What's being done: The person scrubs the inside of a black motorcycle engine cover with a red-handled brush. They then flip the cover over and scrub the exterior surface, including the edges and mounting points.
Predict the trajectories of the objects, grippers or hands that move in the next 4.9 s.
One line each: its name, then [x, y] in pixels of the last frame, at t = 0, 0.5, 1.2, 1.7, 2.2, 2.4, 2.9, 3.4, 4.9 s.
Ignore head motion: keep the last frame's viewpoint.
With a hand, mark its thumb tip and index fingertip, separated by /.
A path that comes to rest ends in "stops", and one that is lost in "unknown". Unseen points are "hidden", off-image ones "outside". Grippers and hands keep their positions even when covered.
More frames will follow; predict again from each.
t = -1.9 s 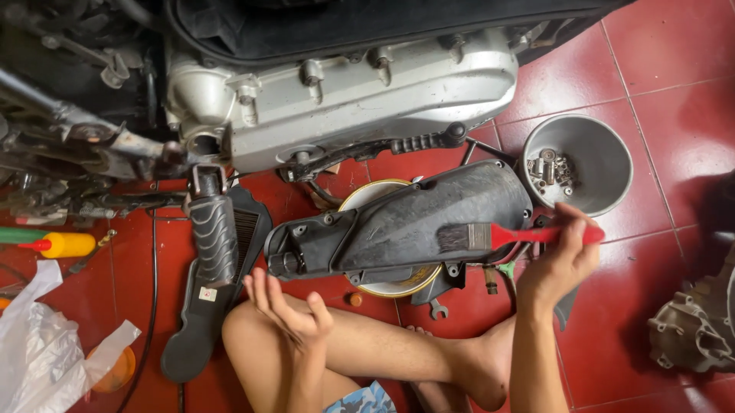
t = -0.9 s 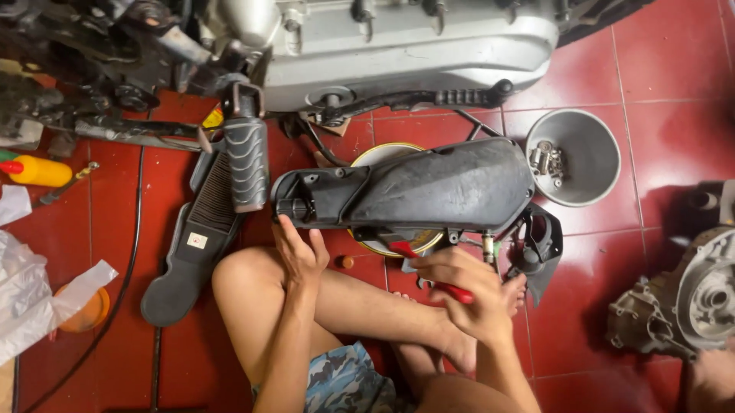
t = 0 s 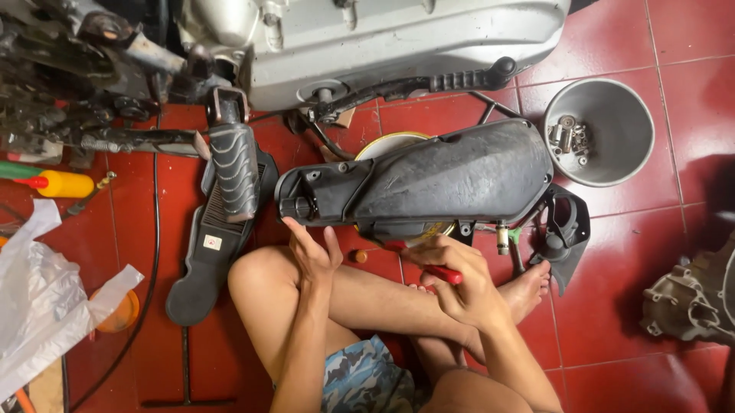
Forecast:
red-handled paint brush: [419, 259] [432, 262] [556, 253] [546, 247] [537, 248] [513, 243] [537, 246] [524, 250] [496, 262]
right hand: [427, 282]/[412, 264] [436, 287]/[425, 270] [588, 256]/[552, 241] [550, 277]/[530, 243] [545, 261]/[525, 243] [523, 248]/[509, 243] [551, 260]/[531, 249] [524, 248]/[513, 249] [512, 276]/[492, 264]

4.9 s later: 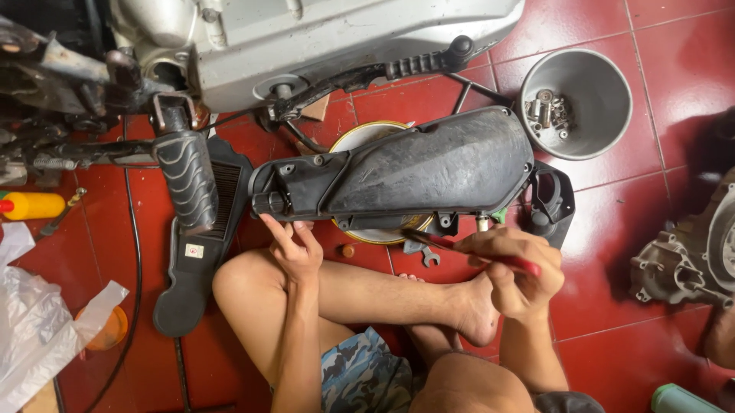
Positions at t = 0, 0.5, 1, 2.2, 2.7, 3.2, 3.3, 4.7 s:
red-handled paint brush: [471, 250] [375, 260] [317, 208] [266, 200] [273, 190] [274, 178] stops
black plastic engine cover: [395, 172] [396, 171] [395, 161] [408, 167] stops
left hand: [297, 221]/[264, 212] [298, 221]/[266, 210] [292, 224]/[249, 216] stops
right hand: [487, 264]/[468, 252] [380, 291]/[364, 272] [319, 241]/[302, 221] [258, 206]/[265, 197] [261, 202]/[262, 193] [262, 192]/[274, 179] stops

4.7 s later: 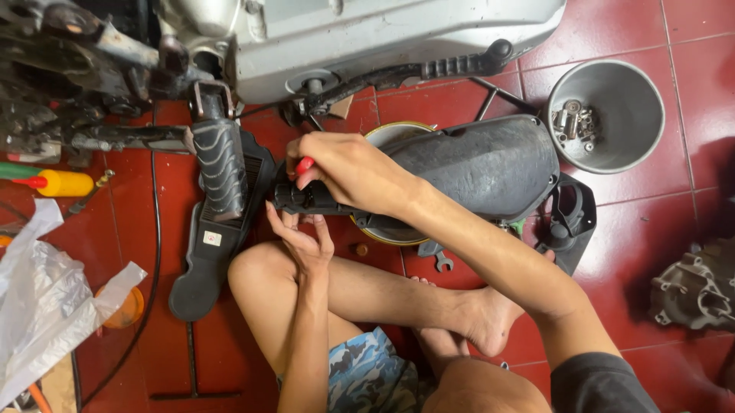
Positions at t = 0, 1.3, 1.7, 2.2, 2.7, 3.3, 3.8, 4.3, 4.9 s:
red-handled paint brush: [302, 168] [297, 170] [295, 168] [296, 155] [299, 162] [303, 160] [312, 154] [331, 150] [322, 123]
right hand: [289, 176]/[298, 166] [288, 174]/[291, 165] [286, 168]/[287, 164] [288, 158]/[285, 152] [289, 163]/[287, 157] [300, 159]/[290, 154] [311, 148]/[310, 133] [326, 152]/[311, 139] [316, 132]/[311, 101]

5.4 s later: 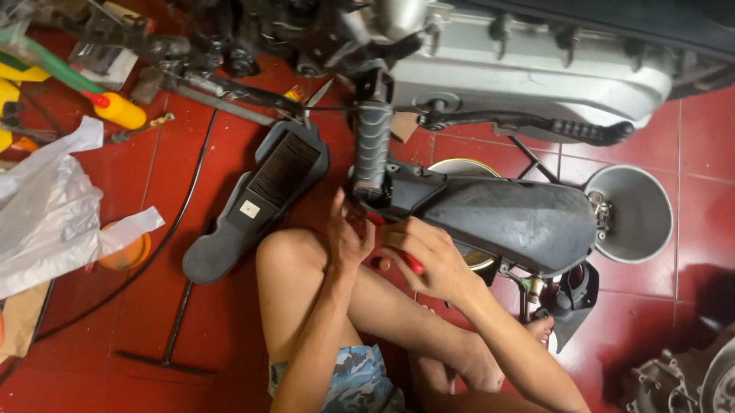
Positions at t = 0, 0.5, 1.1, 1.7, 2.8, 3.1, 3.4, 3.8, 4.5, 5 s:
red-handled paint brush: [390, 239] [389, 253] [399, 262] [451, 270] [482, 213] [483, 215] [483, 217] [477, 216] stops
left hand: [369, 219]/[341, 191] [370, 218]/[346, 193] [368, 218]/[345, 197] [361, 219]/[354, 200] [374, 194]/[381, 185] [374, 193]/[383, 185] [384, 208]/[385, 183] [381, 205]/[382, 185] stops
right hand: [388, 252]/[384, 251] [385, 260]/[382, 261] [399, 270]/[394, 272] [457, 265]/[453, 270] [510, 200]/[499, 206] [510, 201]/[500, 208] [508, 204]/[498, 209] stops

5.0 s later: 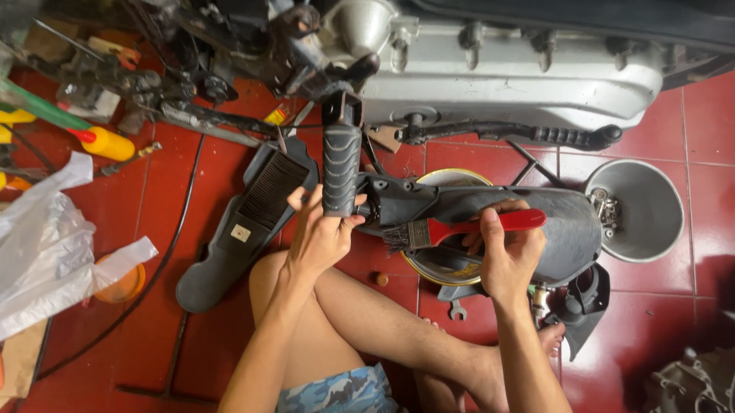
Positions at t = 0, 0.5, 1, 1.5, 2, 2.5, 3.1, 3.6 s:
red-handled paint brush: [463, 227] [462, 229] [462, 229] [463, 227] [417, 214] [407, 205] [422, 192] [392, 172]
black plastic engine cover: [465, 212] [453, 213] [439, 214] [440, 213] [465, 225] [444, 232] [432, 231] [435, 228]
left hand: [367, 218]/[368, 199] [364, 215]/[354, 208] [355, 214]/[352, 202] [328, 229]/[317, 183] [343, 223]/[351, 215] [340, 222]/[349, 220] [348, 225]/[353, 221] [348, 226]/[350, 219]
right hand: [491, 212]/[482, 220] [491, 212]/[485, 218] [490, 212]/[488, 218] [499, 211]/[491, 208] [420, 211]/[421, 206] [401, 199]/[395, 197] [407, 179]/[402, 183] [391, 177]/[403, 153]

